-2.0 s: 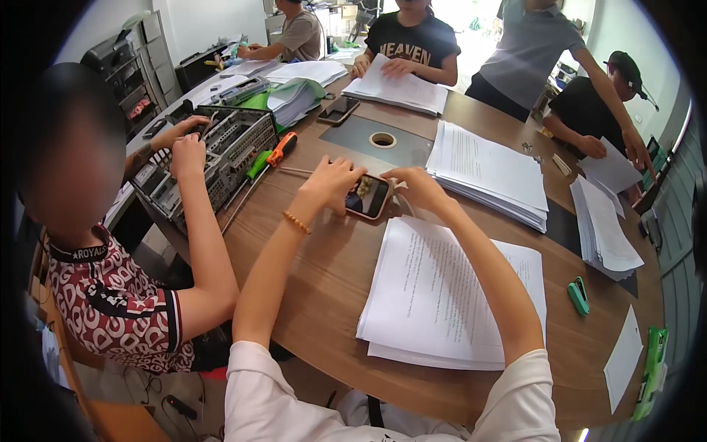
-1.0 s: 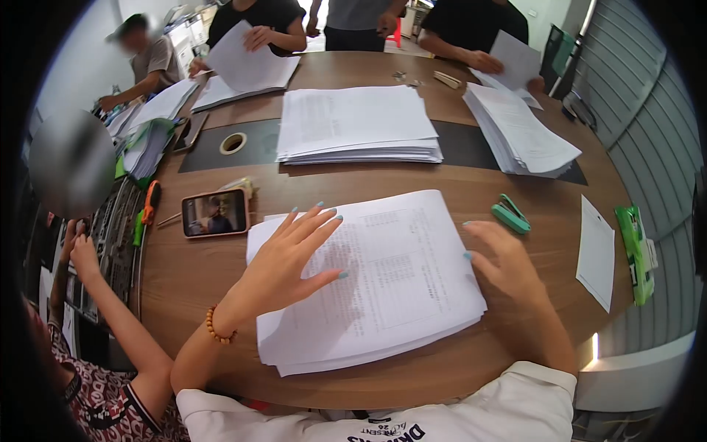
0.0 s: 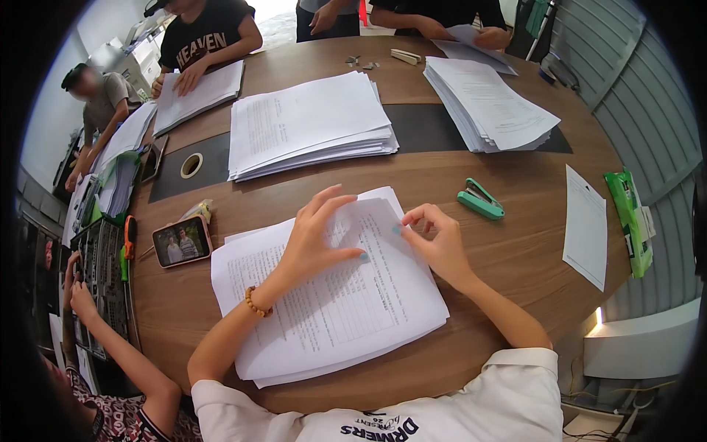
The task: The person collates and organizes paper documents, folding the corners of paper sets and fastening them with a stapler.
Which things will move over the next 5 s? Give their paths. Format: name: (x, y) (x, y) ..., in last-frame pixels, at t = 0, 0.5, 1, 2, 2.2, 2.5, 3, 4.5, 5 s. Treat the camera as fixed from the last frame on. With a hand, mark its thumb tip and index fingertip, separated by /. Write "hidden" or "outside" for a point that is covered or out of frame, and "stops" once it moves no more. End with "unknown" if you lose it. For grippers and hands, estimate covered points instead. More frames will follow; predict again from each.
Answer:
left hand: (357, 251)/(353, 200) (345, 238)/(343, 234) (332, 243)/(328, 250) (333, 255)/(322, 260) (331, 252)/(324, 257) (328, 253)/(323, 257) (338, 262)/(342, 248) (342, 261)/(335, 255) (340, 252)/(337, 255)
right hand: (401, 235)/(405, 221) (404, 211)/(400, 212) (406, 239)/(402, 240) (390, 218)/(388, 196) (388, 217)/(388, 200) (386, 216)/(390, 208) (397, 210)/(393, 195) (386, 214)/(385, 208) (384, 223)/(397, 222)

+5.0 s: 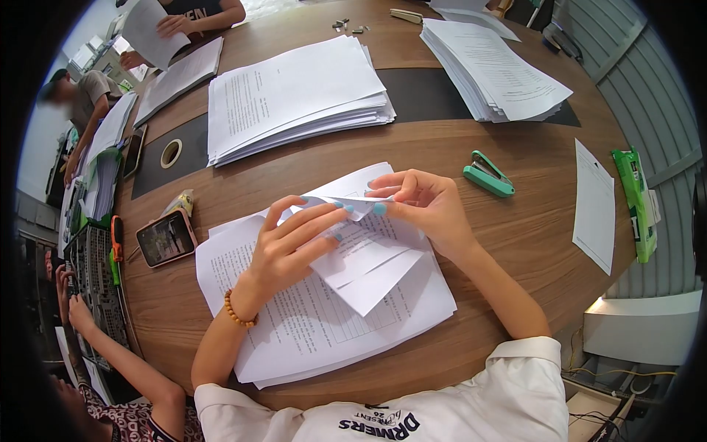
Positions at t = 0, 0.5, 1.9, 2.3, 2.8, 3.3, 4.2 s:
set of printed sheets: (334, 282) (332, 283) (331, 280) (331, 281) (330, 283) (318, 293) (255, 159)
left hand: (333, 243)/(329, 248) (332, 251)/(329, 252) (334, 245)/(336, 240) (334, 242)/(336, 242) (336, 249)/(331, 254) (331, 291)/(336, 294) (196, 304)/(191, 284)
right hand: (383, 210)/(397, 208) (388, 189)/(387, 174) (376, 208)/(384, 206) (372, 212)/(388, 212) (393, 176)/(382, 185) (415, 307)/(399, 267) (458, 163)/(480, 117)

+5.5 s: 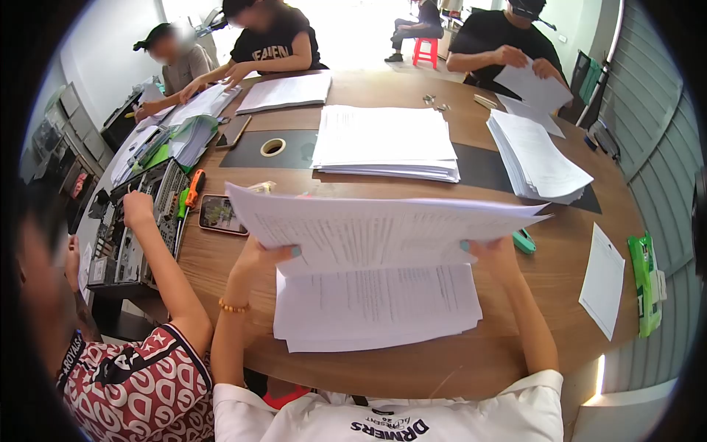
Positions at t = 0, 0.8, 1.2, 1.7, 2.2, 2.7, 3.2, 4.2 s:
set of printed sheets: (381, 230) (394, 145) (393, 141) (385, 210) (384, 289) (390, 293) (400, 279) (405, 281)
left hand: (297, 249)/(295, 220) (248, 182)/(228, 161) (246, 185)/(224, 153) (290, 233)/(278, 206) (372, 225)/(370, 196) (411, 223)/(411, 217) (412, 220)/(412, 218) (427, 231)/(436, 202)
right hand: (462, 245)/(465, 223) (479, 180)/(482, 163) (480, 184)/(484, 160) (454, 226)/(455, 213) (443, 263)/(436, 254) (437, 227)/(445, 196) (448, 217)/(447, 196) (454, 216)/(445, 218)

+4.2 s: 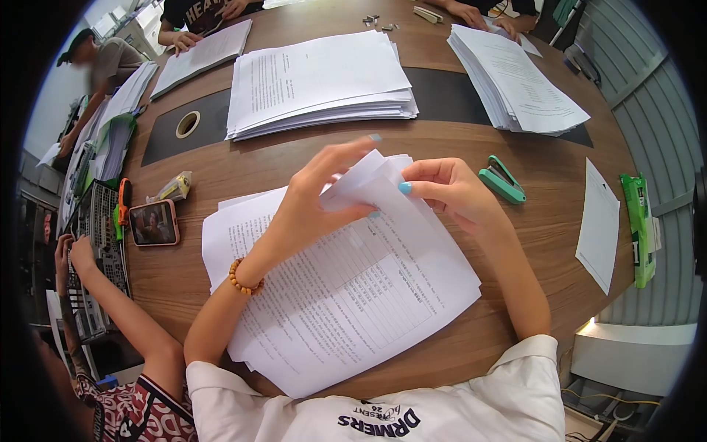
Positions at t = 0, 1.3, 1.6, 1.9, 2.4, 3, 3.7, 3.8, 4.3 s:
set of printed sheets: (348, 287) (361, 284) (361, 285) (363, 287) (366, 286) (362, 286) (364, 289) (364, 289) (358, 279)
left hand: (370, 207)/(377, 165) (376, 188)/(381, 176) (362, 215)/(370, 202) (362, 217)/(370, 207) (352, 249)/(360, 235) (363, 199)/(373, 189) (365, 208)/(376, 202) (362, 210)/(370, 199) (220, 214)/(224, 194)
right hand: (407, 182)/(395, 184) (409, 181)/(399, 173) (413, 171)/(399, 165) (418, 178)/(396, 159) (416, 172)/(401, 159) (417, 177)/(405, 161) (411, 184)/(404, 170) (414, 178)/(406, 172) (418, 164)/(412, 163)

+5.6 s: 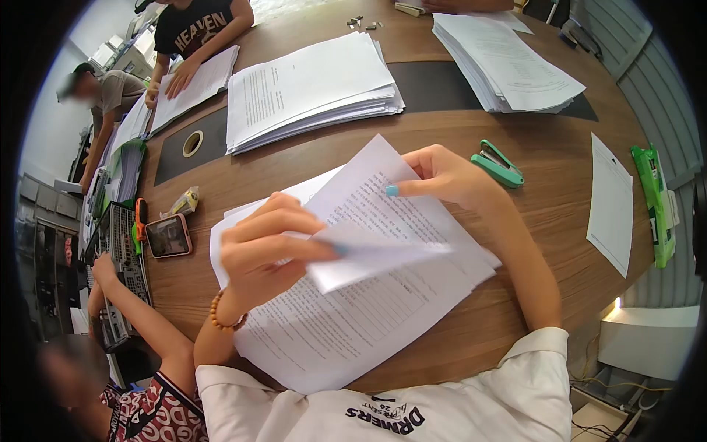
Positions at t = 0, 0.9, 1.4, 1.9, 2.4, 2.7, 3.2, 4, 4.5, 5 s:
set of printed sheets: (359, 282) (337, 247) (359, 254) (364, 181) (290, 161) (281, 173) (290, 241) (291, 188) (298, 170) (294, 166)
left hand: (323, 258)/(328, 253) (101, 136)/(111, 125) (380, 135)/(377, 120) (179, 205)/(226, 156) (198, 238)/(185, 200) (196, 260)/(170, 230) (212, 279)/(172, 200) (209, 250)/(200, 229) (214, 237)/(206, 221) (213, 238)/(202, 222)
right hand: (394, 185)/(381, 179) (406, 162)/(393, 152) (411, 160)/(398, 148) (483, 111)/(479, 91) (505, 148)/(510, 112) (453, 196)/(455, 165) (434, 206)/(420, 170) (439, 186)/(440, 157) (419, 193)/(416, 171) (402, 186)/(398, 166)

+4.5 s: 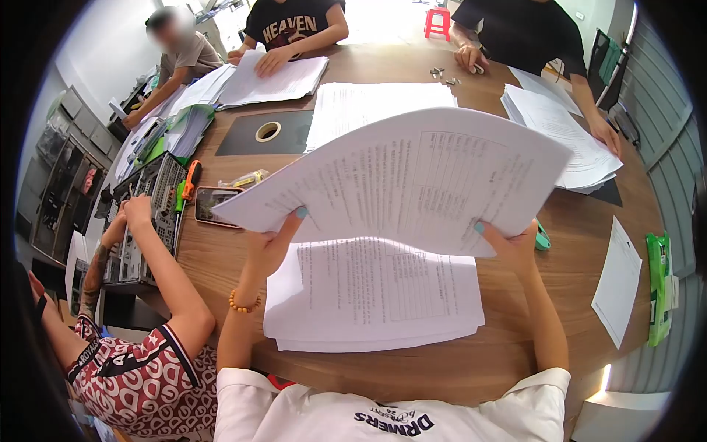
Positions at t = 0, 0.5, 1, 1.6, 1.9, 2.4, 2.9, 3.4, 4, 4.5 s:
set of printed sheets: (398, 186) (391, 181) (384, 180) (389, 277) (396, 281) (395, 286) (393, 289) stops
teal stapler: (541, 236) (541, 236) (541, 236) (541, 236) (541, 236) (541, 236) (528, 219) (482, 206) (455, 199) (453, 196)
left hand: (299, 216)/(297, 200) (289, 218)/(283, 200) (287, 221)/(279, 200) (409, 203)/(415, 188) (424, 203)/(425, 200) (423, 206)/(422, 207) (421, 210)/(421, 210) (420, 212)/(424, 209) (418, 213)/(422, 208) (424, 212)/(429, 198)
right hand: (478, 230)/(481, 213) (469, 221)/(470, 206) (458, 228)/(457, 220) (450, 286)/(446, 281) (467, 251)/(466, 229) (443, 213)/(443, 188) (520, 217)/(532, 197) (481, 218)/(476, 191) (459, 214)/(452, 194) (456, 210)/(451, 192)

